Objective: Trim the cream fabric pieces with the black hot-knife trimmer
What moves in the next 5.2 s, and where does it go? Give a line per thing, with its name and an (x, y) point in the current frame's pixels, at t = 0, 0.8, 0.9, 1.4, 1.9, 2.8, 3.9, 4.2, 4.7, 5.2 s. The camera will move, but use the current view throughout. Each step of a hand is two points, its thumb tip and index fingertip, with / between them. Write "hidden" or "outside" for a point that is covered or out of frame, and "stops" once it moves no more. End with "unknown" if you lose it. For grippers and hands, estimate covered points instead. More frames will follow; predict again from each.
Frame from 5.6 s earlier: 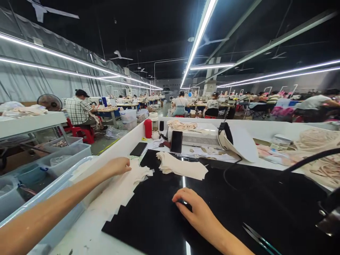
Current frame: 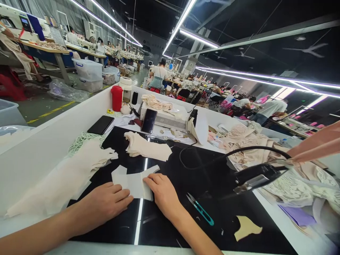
cream fabric piece: (135, 183) (131, 185) (131, 184) (124, 183) (125, 185) (124, 184) (123, 189) stops
black hot-knife trimmer: (255, 178) (255, 178) (255, 178) (241, 187) (208, 184) (174, 179) (171, 186) (170, 187) (178, 189) (176, 189)
left hand: (126, 199)/(130, 199) (121, 194)/(132, 192) (132, 196)/(141, 193) (138, 199)/(145, 196) (144, 205)/(147, 212) (149, 203)/(148, 208) (151, 210)/(149, 212) (149, 205)/(150, 214) (146, 211)/(150, 218) (146, 211)/(151, 219)
right hand: (154, 183)/(143, 180) (154, 203)/(142, 202) (162, 213)/(149, 210) (242, 203)/(260, 177) (207, 195)/(217, 167) (182, 198)/(193, 172) (182, 209)/(193, 181) (182, 209)/(193, 181) (187, 210)/(195, 183) (186, 209)/(195, 182)

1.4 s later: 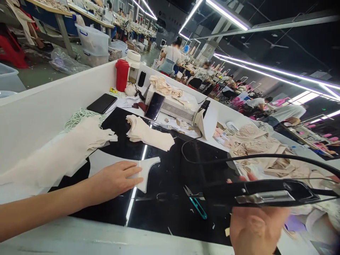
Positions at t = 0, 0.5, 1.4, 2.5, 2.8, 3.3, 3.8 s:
cream fabric piece: (121, 166) (121, 168) (121, 167) (119, 172) stops
black hot-knife trimmer: (258, 194) (224, 191) (174, 176) (167, 185) (164, 184) (174, 188) (171, 187)
left hand: (133, 183)/(141, 181) (139, 190)/(141, 197) (145, 189)/(143, 193) (145, 195)/(143, 197) (144, 191)/(144, 199) (140, 195)/(144, 203) (140, 196)/(144, 203)
right hand: (249, 208)/(272, 182) (212, 195)/(229, 166) (185, 196)/(201, 168) (183, 208)/(198, 178) (183, 208)/(198, 178) (187, 207)/(199, 179) (187, 207)/(199, 179)

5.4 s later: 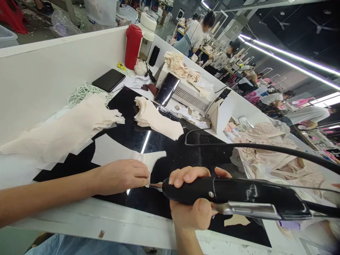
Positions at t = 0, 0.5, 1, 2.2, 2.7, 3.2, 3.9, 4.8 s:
cream fabric piece: (124, 155) (125, 155) (125, 154) (116, 162) (118, 160) (119, 159) (118, 159) (115, 158)
black hot-knife trimmer: (234, 196) (232, 196) (231, 196) (231, 172) (231, 171) (234, 169) (228, 168) (234, 176)
left hand: (144, 181)/(147, 187) (145, 182)/(147, 187) (143, 180)/(148, 186) (156, 176)/(163, 175) (157, 176)/(162, 173) (156, 175)/(161, 172) (156, 176)/(162, 171) (149, 168)/(158, 167)

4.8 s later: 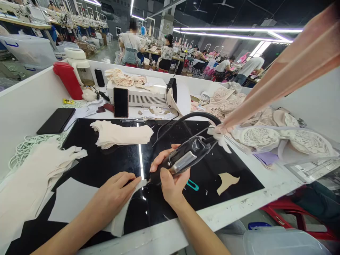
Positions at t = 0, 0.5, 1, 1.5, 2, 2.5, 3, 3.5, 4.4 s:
cream fabric piece: (88, 198) (84, 200) (86, 200) (87, 199) (87, 200) (86, 200) (86, 200) (90, 201) (100, 198)
black hot-knife trimmer: (181, 159) (185, 162) (171, 157) (175, 157) (175, 161) (176, 164) (177, 163) (181, 173) (173, 171)
left hand: (131, 186)/(141, 181) (123, 191)/(138, 188) (127, 190)/(138, 189) (127, 191)/(139, 189) (126, 191)/(139, 189) (126, 191)/(139, 189) (125, 192)/(138, 190) (110, 202)/(130, 193) (145, 221)/(137, 197)
right hand: (161, 167)/(172, 148) (162, 169)/(174, 150) (153, 163)/(163, 146) (159, 162)/(169, 146) (159, 166)/(168, 149) (160, 168)/(169, 151) (161, 166)/(171, 151) (159, 177)/(173, 160) (152, 179)/(165, 157)

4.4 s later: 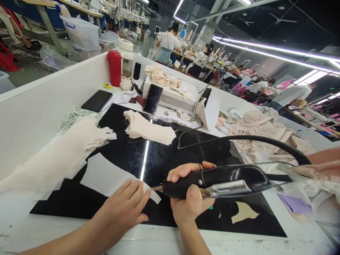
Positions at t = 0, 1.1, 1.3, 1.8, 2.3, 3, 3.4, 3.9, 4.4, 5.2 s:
cream fabric piece: (117, 179) (117, 178) (117, 178) (118, 178) (118, 177) (116, 182) (115, 184) (113, 187) stops
black hot-knife trimmer: (215, 182) (202, 185) (203, 181) (196, 173) (190, 170) (222, 199) (212, 198) (213, 199) (215, 194) (199, 177)
left hand: (152, 216)/(150, 191) (144, 213)/(145, 194) (143, 215)/(145, 195) (142, 216)/(145, 196) (141, 211)/(144, 193) (121, 192)/(132, 182) (121, 194)/(129, 186) (141, 203)/(146, 202) (134, 199)/(144, 200) (135, 200)/(143, 198)
right hand: (191, 183)/(204, 165) (175, 182)/(191, 167) (178, 181)/(192, 164) (174, 173)/(186, 158) (171, 170)/(184, 155) (201, 207)/(206, 179) (187, 205)/(199, 177) (188, 206)/(199, 178) (190, 200)/(201, 174) (179, 178)/(191, 162)

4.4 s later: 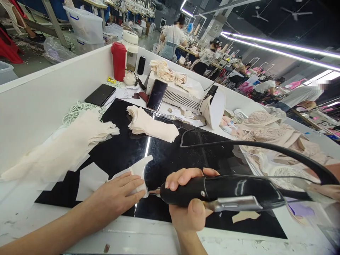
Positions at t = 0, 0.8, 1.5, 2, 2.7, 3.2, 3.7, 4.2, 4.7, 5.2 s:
cream fabric piece: (116, 179) (114, 179) (114, 193) (114, 194) (113, 199) (112, 202) (114, 213) (111, 211) stops
black hot-knife trimmer: (220, 193) (205, 175) (216, 194) (219, 196) (220, 195) (214, 188) (212, 186) (211, 186) (213, 188) (205, 178)
left hand: (135, 194)/(145, 195) (137, 195)/(145, 193) (138, 198)/(144, 202) (136, 194)/(144, 195) (135, 195)/(146, 195) (137, 198)/(148, 196) (141, 199)/(147, 193) (135, 180)/(146, 186) (133, 185)/(143, 189) (134, 186)/(143, 189)
right hand: (195, 197)/(206, 172) (183, 175)/(196, 160) (189, 198)/(200, 173) (191, 201)/(202, 175) (192, 200)/(204, 173) (188, 186)/(200, 168) (187, 185)/(199, 167) (186, 188)/(196, 169) (187, 190)/(199, 168) (182, 178)/(195, 162)

